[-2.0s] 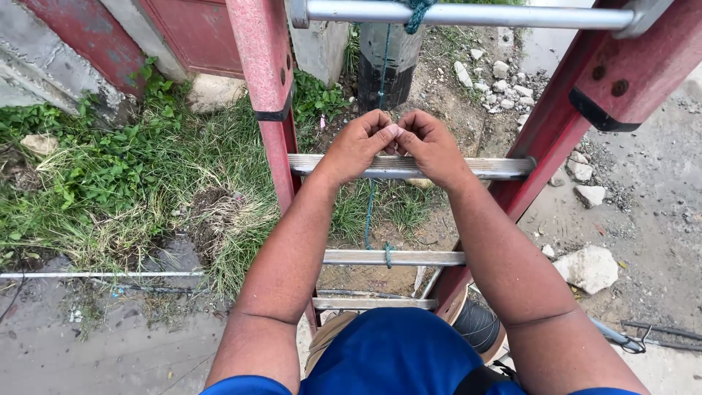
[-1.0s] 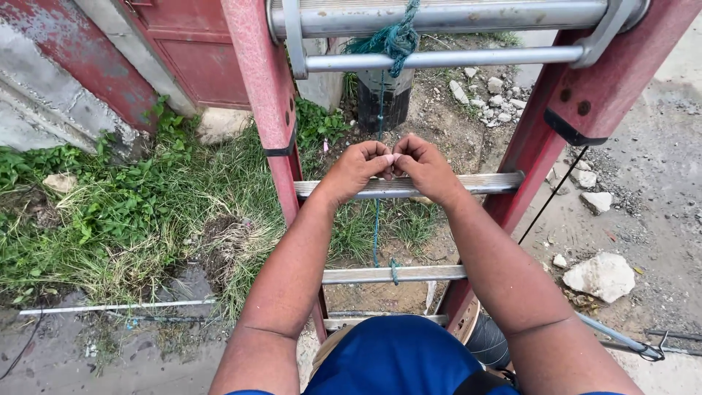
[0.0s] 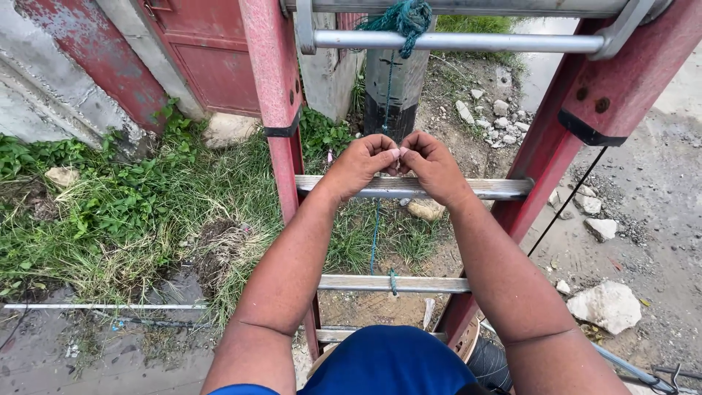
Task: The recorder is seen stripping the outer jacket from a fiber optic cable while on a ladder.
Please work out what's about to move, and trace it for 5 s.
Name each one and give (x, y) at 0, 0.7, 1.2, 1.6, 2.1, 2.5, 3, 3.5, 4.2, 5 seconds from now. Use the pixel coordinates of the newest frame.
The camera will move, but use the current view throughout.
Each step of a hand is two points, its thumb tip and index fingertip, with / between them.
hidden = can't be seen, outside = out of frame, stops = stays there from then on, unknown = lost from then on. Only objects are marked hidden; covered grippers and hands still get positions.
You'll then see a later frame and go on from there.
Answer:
small thin piece of fiber cable: (399, 153) (397, 156) (398, 152) (396, 154) (396, 149) (396, 148) (396, 150) (397, 152) (394, 150) (380, 164)
left hand: (398, 151)/(397, 157) (396, 154)/(394, 158) (397, 150)/(395, 155) (395, 158)/(395, 160) (391, 149)/(389, 147) (392, 148)/(393, 146) (394, 150)/(394, 148) (396, 152)/(395, 154) (393, 150)/(392, 152) (360, 148)/(363, 149)
right hand: (402, 151)/(401, 153) (397, 159)/(397, 157) (395, 157)/(396, 155) (396, 160)/(397, 158) (398, 153)/(399, 152) (398, 152)/(399, 150) (401, 152)/(400, 150) (399, 153)/(398, 152) (397, 152)/(397, 151) (408, 173)/(408, 169)

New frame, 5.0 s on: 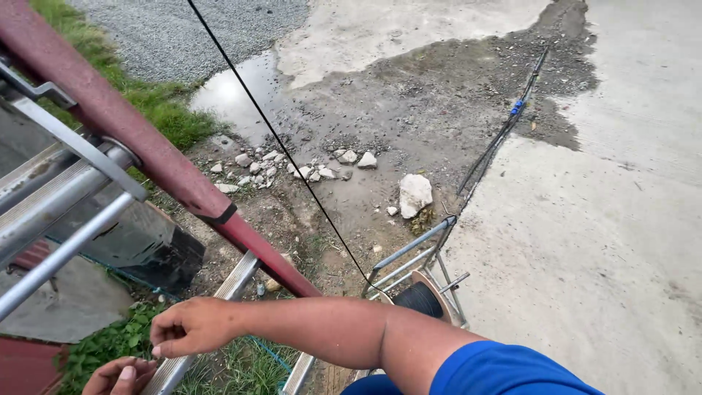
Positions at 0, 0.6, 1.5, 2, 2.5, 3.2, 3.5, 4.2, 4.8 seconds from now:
small thin piece of fiber cable: (149, 360) (150, 362) (152, 365) (171, 313) (227, 303) (229, 301) stops
left hand: (126, 364)/(131, 359) (125, 358)/(130, 360) (147, 368)/(145, 368) (171, 318)/(173, 315) (223, 311)/(222, 293) (229, 308)/(226, 296) stops
right hand: (158, 354)/(160, 346) (152, 353)/(156, 343) (158, 372)/(160, 364) (176, 327)/(180, 321) (230, 300)/(230, 291) stops

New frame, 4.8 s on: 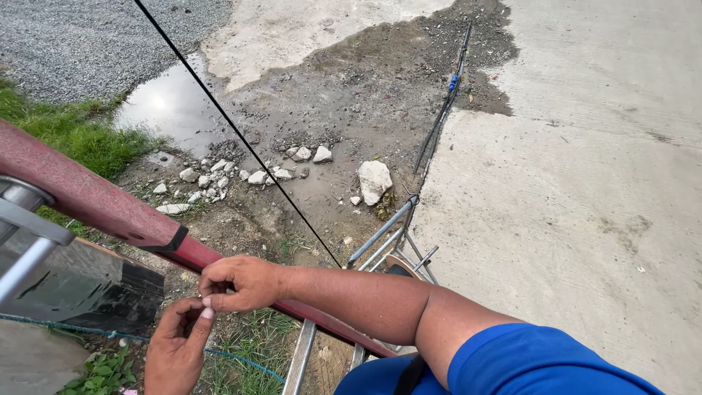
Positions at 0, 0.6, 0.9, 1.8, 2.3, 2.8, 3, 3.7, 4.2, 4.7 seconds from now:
small thin piece of fiber cable: (207, 306) (206, 308) (207, 308) (210, 304) (209, 302) (220, 308) (229, 307) (316, 324) (368, 333) (386, 362)
left hand: (209, 315)/(206, 305) (207, 318)/(204, 307) (210, 316)/(207, 306) (211, 314)/(209, 302) (212, 310)/(211, 302) (216, 311)/(209, 305) (229, 309)/(220, 302) (231, 336)/(222, 334) (364, 339)/(362, 332) (385, 368)/(383, 364)
right hand: (207, 307)/(207, 299) (208, 310)/(207, 302) (208, 308)/(208, 301) (211, 305)/(210, 297) (210, 303)/(210, 295) (251, 312)/(252, 302) (315, 313)/(316, 307) (362, 306)/(362, 303) (371, 326)/(371, 325) (389, 363)/(389, 361)

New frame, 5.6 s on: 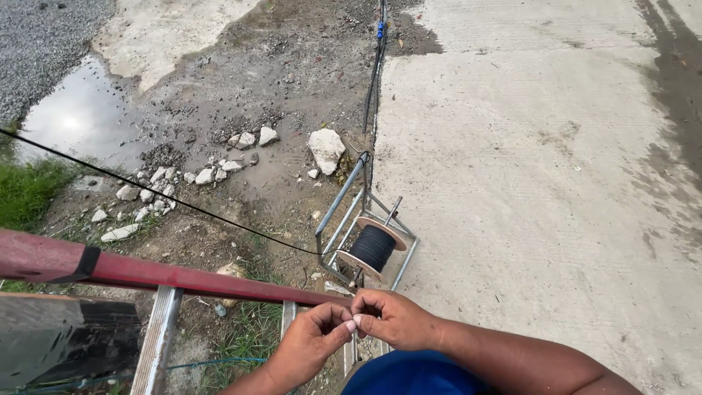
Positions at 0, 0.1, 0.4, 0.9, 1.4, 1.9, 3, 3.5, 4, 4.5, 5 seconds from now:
small thin piece of fiber cable: (354, 321) (352, 321) (337, 309) (322, 301) (318, 301) (316, 288) (319, 289) (319, 289) (319, 290) (316, 285) (316, 281)
left hand: (351, 325)/(352, 325) (350, 326)/(350, 327) (337, 315)/(340, 317) (323, 308)/(325, 307) (322, 310)/(323, 309) (317, 295)/(320, 294) (319, 296)/(319, 295) (318, 297)/(320, 295) (318, 297)/(320, 295) (315, 294)/(317, 291) (315, 289)/(313, 279)
right hand: (355, 322)/(357, 322) (352, 322)/(356, 323) (335, 307)/(338, 308) (317, 292)/(321, 296) (314, 293)/(317, 294) (317, 284)/(317, 289) (317, 280)/(318, 287) (317, 281)/(318, 288) (317, 282)/(319, 288) (316, 279)/(318, 284) (317, 277)/(311, 273)

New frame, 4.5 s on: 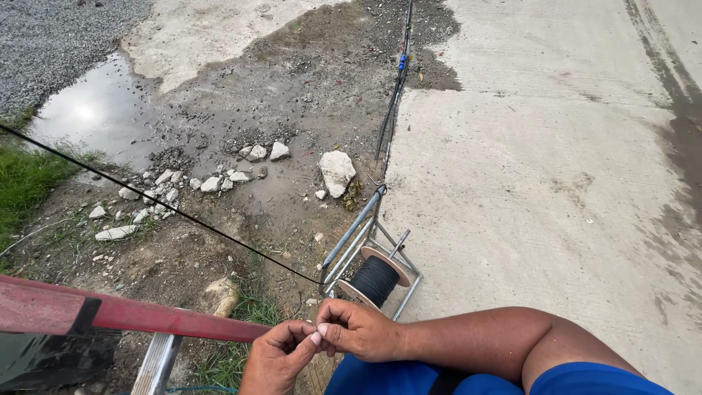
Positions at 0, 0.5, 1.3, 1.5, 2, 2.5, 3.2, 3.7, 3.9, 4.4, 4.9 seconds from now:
left hand: (316, 340)/(318, 335) (318, 337)/(316, 324) (321, 337)/(324, 330) (321, 336)/(324, 326) (321, 332)/(325, 323) (320, 331)/(322, 327) (317, 330)/(319, 324) (319, 326)/(322, 323) stops
right hand: (322, 331)/(323, 335) (325, 331)/(318, 322) (326, 330)/(321, 324) stops

